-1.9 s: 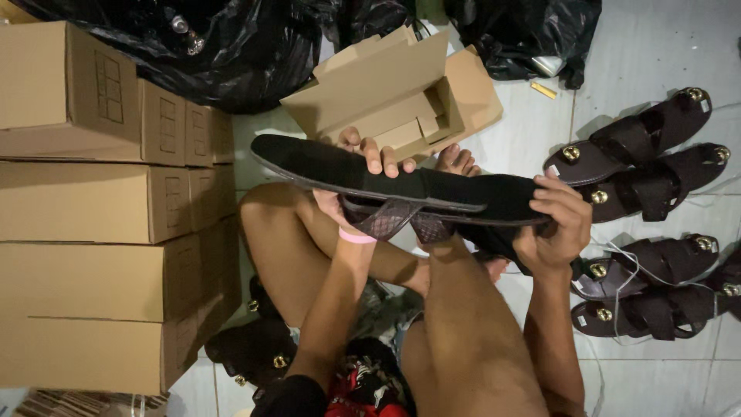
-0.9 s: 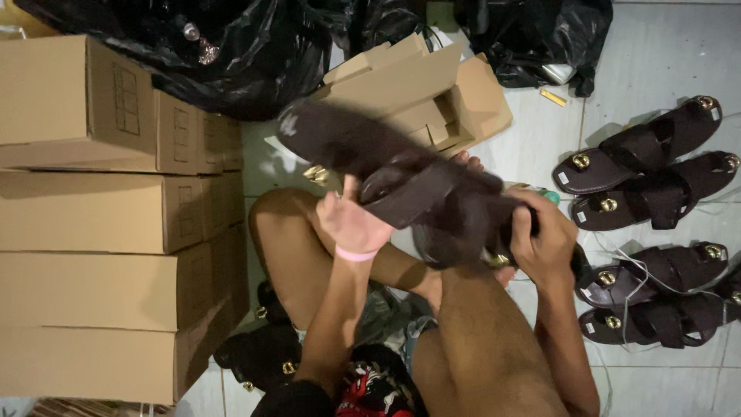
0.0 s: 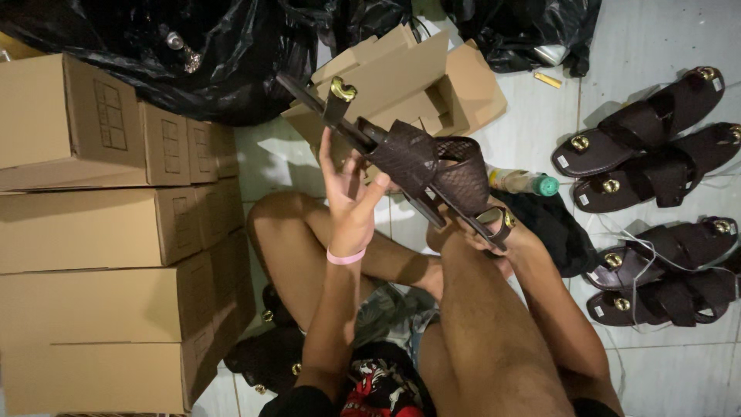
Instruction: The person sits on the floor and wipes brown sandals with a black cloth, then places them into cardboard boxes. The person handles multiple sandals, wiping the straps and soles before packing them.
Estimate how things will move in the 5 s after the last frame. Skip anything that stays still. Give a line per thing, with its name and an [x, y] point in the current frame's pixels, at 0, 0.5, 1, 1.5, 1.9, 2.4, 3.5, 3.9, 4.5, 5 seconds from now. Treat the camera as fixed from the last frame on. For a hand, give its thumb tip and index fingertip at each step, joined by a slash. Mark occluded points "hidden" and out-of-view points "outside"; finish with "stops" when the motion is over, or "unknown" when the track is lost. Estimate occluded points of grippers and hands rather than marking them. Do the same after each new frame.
brown sandal with gold ornament: [368, 148] [348, 144] [333, 147] [343, 153] [344, 152] [347, 154] [371, 179] [384, 136] [361, 166] [361, 166]
brown sandal with gold ornament: [452, 185] [444, 186] [442, 189] [452, 190] [458, 188] [463, 184] [471, 192] [519, 153] [399, 139] [413, 124]
left hand: [388, 175]/[330, 126] [353, 169]/[314, 133] [341, 171]/[303, 137] [358, 177]/[302, 138] [359, 178]/[299, 136] [364, 181]/[299, 140] [303, 185]/[288, 157] [345, 162]/[340, 121] [363, 188]/[365, 144] [364, 174]/[366, 140]
right hand: [466, 205]/[452, 207] [461, 206]/[454, 198] [463, 213]/[454, 195] [463, 211]/[454, 197] [464, 196]/[456, 204] [476, 188]/[473, 203] [522, 158]/[510, 157] [573, 162]/[572, 142] [440, 137]/[429, 127] [450, 124]/[466, 92]

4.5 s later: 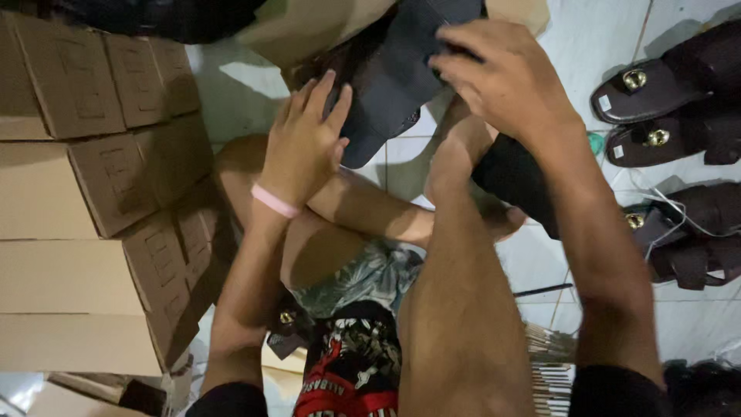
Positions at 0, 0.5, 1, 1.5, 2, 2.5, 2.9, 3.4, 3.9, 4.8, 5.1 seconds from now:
brown sandal with gold ornament: [399, 70] [420, 49] [399, 60] [378, 65] [378, 65] [378, 65] [378, 65] [378, 65] [378, 65] hidden hidden
brown cardboard shoe box: [336, 46] [336, 46] [336, 46] [395, 74] [365, 60] [354, 52] [359, 63] [355, 77] [322, 99] [351, 85] [359, 77]
left hand: [348, 143]/[350, 84] [350, 126]/[349, 81] [329, 116]/[342, 75] [300, 120]/[279, 81] [291, 110]/[266, 59] [298, 114]/[279, 71] [301, 120]/[272, 60] [317, 128]/[264, 65] [313, 134]/[252, 69] [306, 131]/[277, 92] [338, 128]/[341, 114]
right hand: [456, 77]/[441, 62] [471, 57]/[502, 6] [452, 62]/[463, 31] [480, 61]/[472, 36] [470, 87]/[458, 54] [476, 85]/[465, 23] [464, 85]/[455, 27] [431, 89]/[445, 30] [359, 78]/[365, 11] [406, 122]/[370, 91] [405, 118]/[376, 82]

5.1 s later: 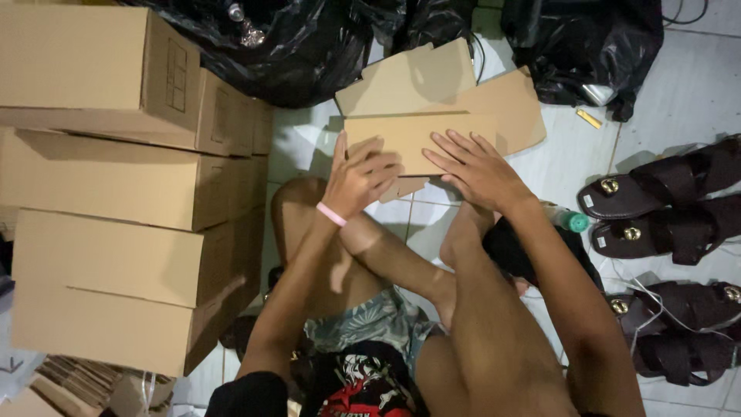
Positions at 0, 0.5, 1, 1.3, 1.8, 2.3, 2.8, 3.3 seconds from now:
brown cardboard shoe box: [419, 145] [419, 146] [418, 145] [396, 149] [200, 237] [51, 186] [63, 181] [63, 181]
brown cardboard shoe box: [507, 114] [507, 114] [507, 114] [507, 114] [507, 114] [507, 114] [450, 139] [453, 144]
left hand: [393, 179]/[399, 168] [381, 185]/[394, 170] [377, 202]/[390, 182] [403, 211]/[363, 191] [143, 329]/[159, 267] [114, 274]/[37, 306] [402, 189]/[416, 180] [385, 217]/[370, 183]
right hand: [443, 180]/[427, 151] [465, 181]/[437, 162] [445, 185]/[432, 170] [410, 198]/[411, 125] [421, 237]/[434, 183] [404, 248]/[396, 225] [423, 227]/[421, 210] [461, 193]/[477, 177]

